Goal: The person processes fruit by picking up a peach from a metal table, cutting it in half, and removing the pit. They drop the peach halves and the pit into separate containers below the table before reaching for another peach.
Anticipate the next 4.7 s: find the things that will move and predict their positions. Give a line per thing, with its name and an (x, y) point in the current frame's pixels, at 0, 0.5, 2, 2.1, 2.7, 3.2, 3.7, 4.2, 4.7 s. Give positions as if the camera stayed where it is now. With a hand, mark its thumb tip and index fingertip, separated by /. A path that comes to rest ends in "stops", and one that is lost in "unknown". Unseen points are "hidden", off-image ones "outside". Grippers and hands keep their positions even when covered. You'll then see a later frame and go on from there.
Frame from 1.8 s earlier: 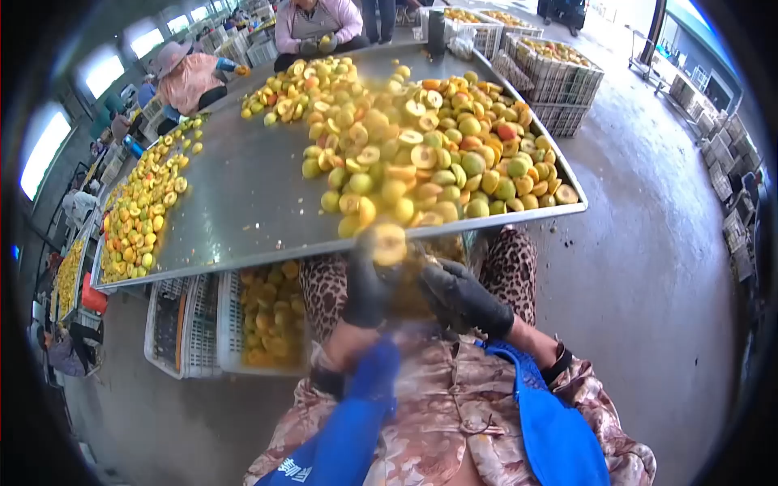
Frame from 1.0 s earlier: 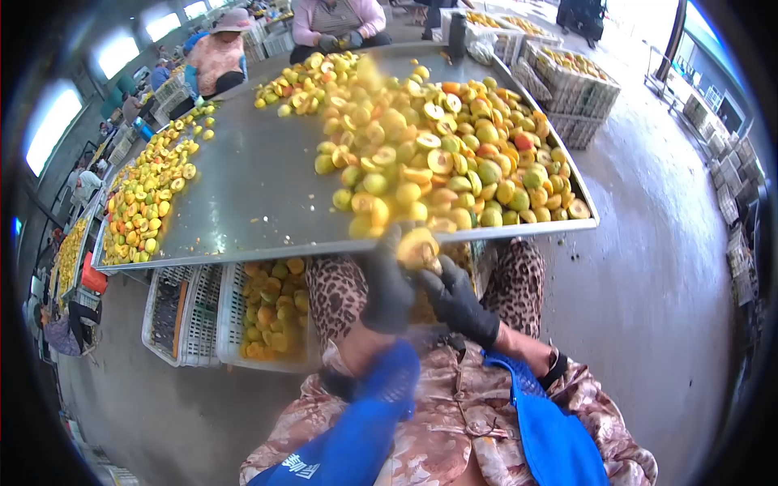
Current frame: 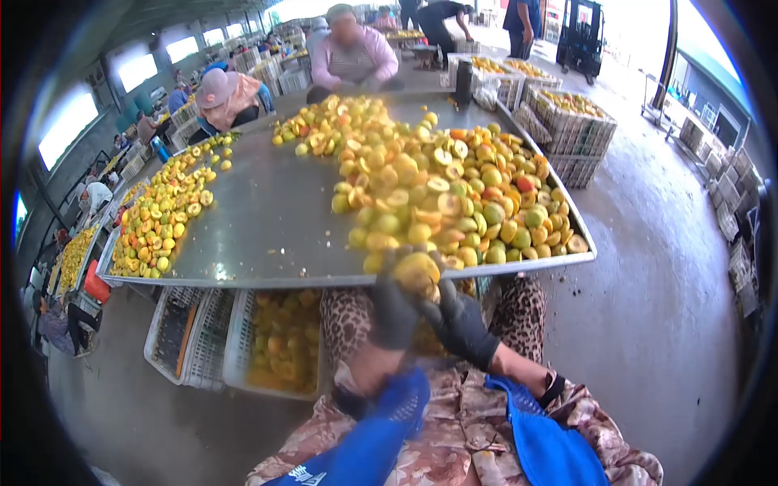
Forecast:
metal pitting knife: (433, 293) (437, 291) (444, 325) (436, 329) (431, 325) (429, 322) (445, 315) (454, 273) (448, 295)
yellow peach half: (416, 275) (422, 274) (452, 306) (443, 306) (440, 311) hidden hidden hidden hidden
yellow peach half: hidden hidden hidden hidden hidden hidden (363, 232) (436, 271) (433, 277)
left hand: (381, 252)/(409, 249) (388, 249)/(415, 250) (443, 273)/(454, 285) (425, 287)/(436, 287) (435, 281)/(447, 300) (315, 269)/(306, 265) (370, 231)/(364, 223) (424, 270)/(435, 257) (412, 257)/(437, 260)
right hand: (421, 313)/(425, 287) (426, 301)/(438, 266) (432, 333)/(420, 331) (423, 356)/(416, 335) (425, 337)/(414, 327) (426, 338)/(428, 331) (435, 325)/(448, 324) (435, 286)/(439, 277) (437, 307)/(445, 292)

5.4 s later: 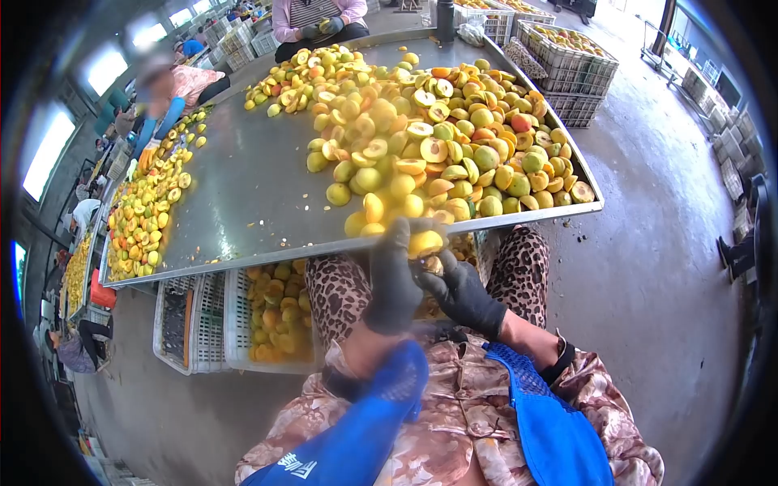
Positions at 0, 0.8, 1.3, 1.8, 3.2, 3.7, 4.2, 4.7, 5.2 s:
metal pitting knife: (432, 264) (430, 289) (439, 290) (418, 255) (415, 299) (420, 291) (428, 276) (426, 253) (436, 258)
yellow peach half: (424, 244) (290, 282) hidden hidden hidden hidden hidden hidden hidden
yellow peach half: (373, 207) (373, 207) (368, 199) (401, 236) (417, 279) hidden hidden hidden hidden
yellow peach half: (356, 225) (356, 225) (356, 225) (356, 225) (356, 225) (356, 225) (351, 205) (415, 233) (434, 239)
left hand: (397, 220)/(432, 227) (270, 248)/(281, 246) (365, 203)/(363, 189) (370, 232)/(395, 216) (398, 240)/(425, 264) (346, 231)/(346, 216) (345, 207)/(349, 190) (398, 228)/(417, 211) (409, 222)/(430, 219)
right hand: (421, 275)/(425, 257) (423, 306)/(429, 295) (431, 308)/(441, 295) (405, 269)/(415, 253) (414, 322)/(402, 307) (418, 305)/(430, 295) (420, 291)/(434, 284) (416, 266)/(423, 260) (424, 269)/(427, 255)

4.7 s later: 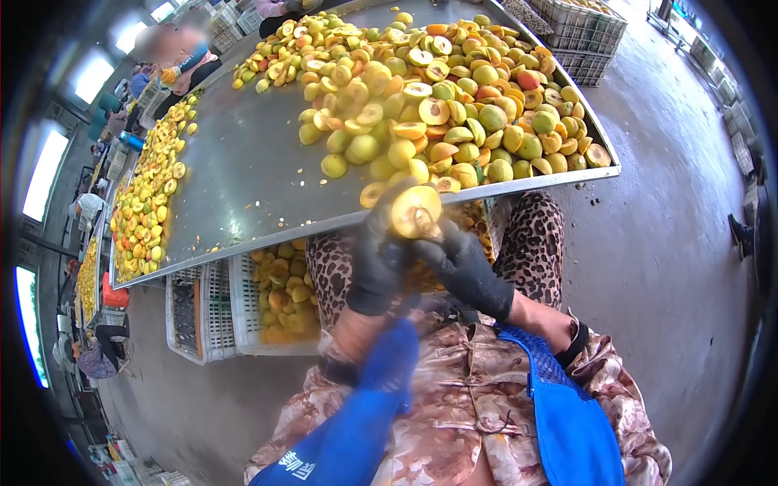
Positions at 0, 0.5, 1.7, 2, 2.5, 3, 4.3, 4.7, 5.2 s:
metal pitting knife: (429, 230) (441, 234) (436, 271) (437, 263) (420, 234) (428, 242) (446, 253) (442, 278) (424, 267)
yellow peach half: (415, 210) (437, 216) (257, 275) hidden hidden hidden hidden hidden hidden
yellow-green peach half: (334, 165) (334, 165) (334, 165) (337, 161) (399, 211) (409, 234) (445, 233) (447, 265) hidden
left hand: (393, 206)/(416, 184) (407, 199)/(431, 192) (286, 204)/(275, 198) (347, 166)/(333, 154) (366, 198)/(399, 188) (380, 200)/(418, 214) (418, 191)/(447, 213) (428, 213)/(449, 246) (309, 201)/(312, 194)
right hand: (418, 246)/(426, 237) (428, 248)/(431, 231) (436, 287)/(448, 272) (433, 278)/(443, 265) (414, 257)/(428, 249) (420, 259)/(425, 251) (439, 271)/(426, 263) (438, 295)/(417, 265) (423, 283)/(434, 275)

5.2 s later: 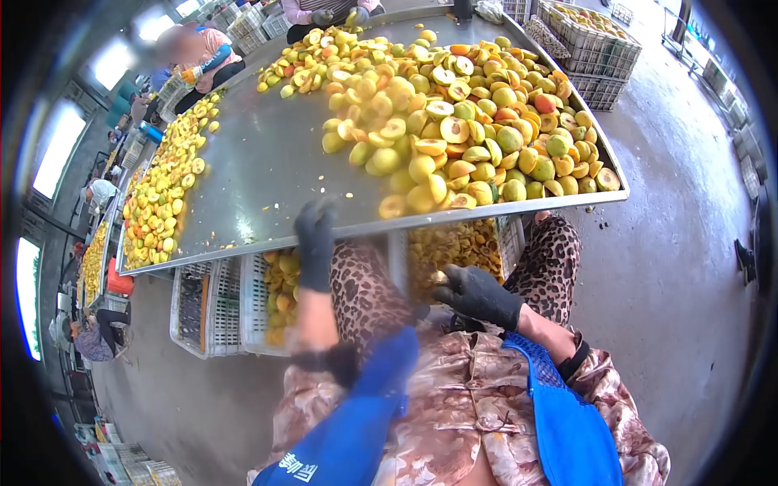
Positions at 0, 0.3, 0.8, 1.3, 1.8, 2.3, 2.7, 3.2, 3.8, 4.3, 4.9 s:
metal pitting knife: (438, 278) (462, 268) (470, 233) (460, 259) (470, 253) (469, 255) (467, 270) (439, 280) (451, 288) (467, 253) (461, 254)
yellow peach half: (393, 208) (395, 196) (443, 235) (441, 233) (459, 237) (469, 236) (465, 248) (446, 260) hidden hidden hidden
yellow peach half: (419, 199) (419, 199) (419, 199) (419, 199) (419, 199) (419, 199) (419, 199) (419, 199) (419, 199) (408, 189) (446, 224)
left hand: (331, 206)/(334, 200) (400, 201)/(400, 186) (438, 245)/(453, 219) (424, 222)/(445, 211) (437, 229)/(458, 218) (452, 216)/(471, 206) (454, 215)/(470, 212) (442, 234)/(451, 238) (324, 212)/(321, 205) (397, 184)/(403, 171) (418, 197)/(455, 202)
right hand: (436, 293)/(447, 286) (453, 283)/(461, 275) (450, 248)/(450, 219) (457, 275)/(459, 268) (455, 259)/(455, 255) (450, 261)/(452, 256) (453, 299)/(446, 294) (426, 306)/(412, 286) (460, 298)/(464, 296) (458, 272)/(461, 269) (454, 268)/(455, 272)

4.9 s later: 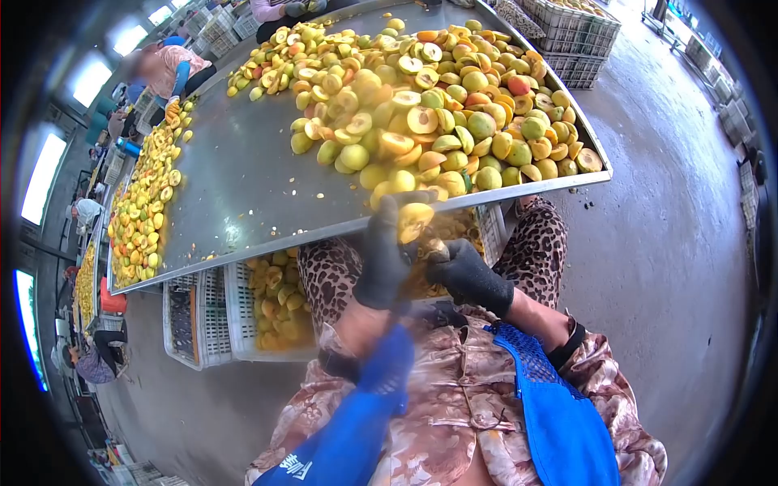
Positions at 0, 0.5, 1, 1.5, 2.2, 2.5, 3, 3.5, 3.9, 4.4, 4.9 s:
metal pitting knife: (434, 250) (432, 263) (441, 260) (444, 257) (447, 255) (433, 268) (410, 289) (421, 276) (453, 263) (432, 238) (432, 238)
yellow peach half: (415, 221) (416, 243) (432, 250) (436, 244) (440, 231) (463, 245) (403, 273) hidden hidden hidden hidden
yellow peach half: hidden hidden hidden hidden hidden hidden hidden hidden (346, 174) (415, 220) (415, 218)
left hand: (380, 197)/(421, 198) (396, 203)/(428, 233) (415, 215)/(425, 215) (418, 215)/(437, 224) (403, 200)/(446, 206) (460, 195)/(470, 230) (366, 228)/(400, 254) (345, 181)/(345, 158) (340, 175)/(339, 160) (406, 216)/(416, 196) (385, 212)/(413, 192)
right hand: (427, 266)/(429, 269) (434, 278)/(433, 272) (449, 263)/(451, 261) (436, 266)/(441, 264) (430, 254)/(419, 255) (423, 281)/(416, 244) (402, 302)/(389, 289) (423, 289)/(424, 289) (440, 282)/(446, 280) (420, 245)/(421, 247) (414, 249)/(412, 249)

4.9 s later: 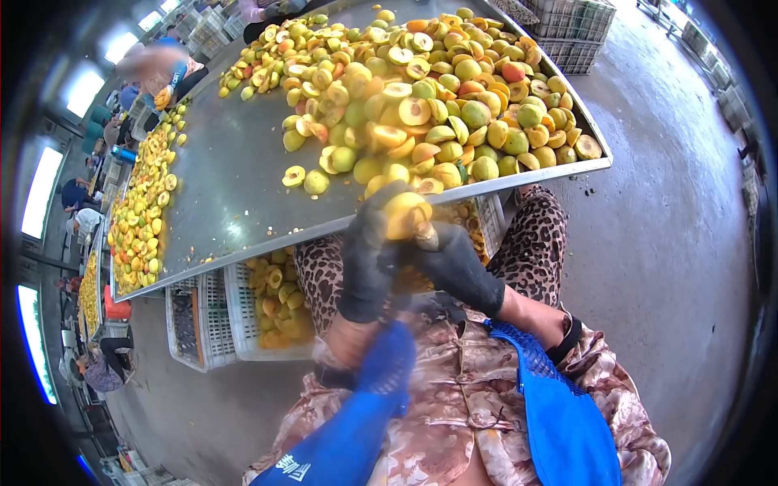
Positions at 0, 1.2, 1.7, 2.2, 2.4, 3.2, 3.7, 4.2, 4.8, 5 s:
metal pitting knife: (425, 233) (429, 240) (422, 234) (451, 236) (443, 227) (444, 237) (454, 260) (444, 260) (421, 253) (427, 271)
yellow peach half: (406, 215) (428, 218) (443, 211) (454, 212) (454, 207) (445, 217) (465, 242) (447, 250) hidden hidden
yellow peach half: (294, 176) (294, 176) (294, 176) (294, 176) (294, 176) (294, 176) (294, 176) (294, 176) (294, 176) (306, 163)
left hand: (374, 211)/(403, 187) (401, 194)/(426, 197) (428, 192)/(436, 189) (426, 168)/(454, 192) (423, 172)/(460, 188) (437, 177)/(447, 187) (449, 196)/(471, 217) (429, 200)/(451, 230) (263, 190)/(267, 192) (316, 163)/(303, 166)
right hand: (408, 246)/(406, 246) (414, 263)/(413, 261) (421, 255)/(416, 250) (443, 249)/(436, 241) (434, 241)/(429, 233) (409, 252)/(407, 231) (420, 286)/(411, 250) (424, 279)/(417, 260) (417, 265)/(422, 266) (427, 281)/(432, 278)

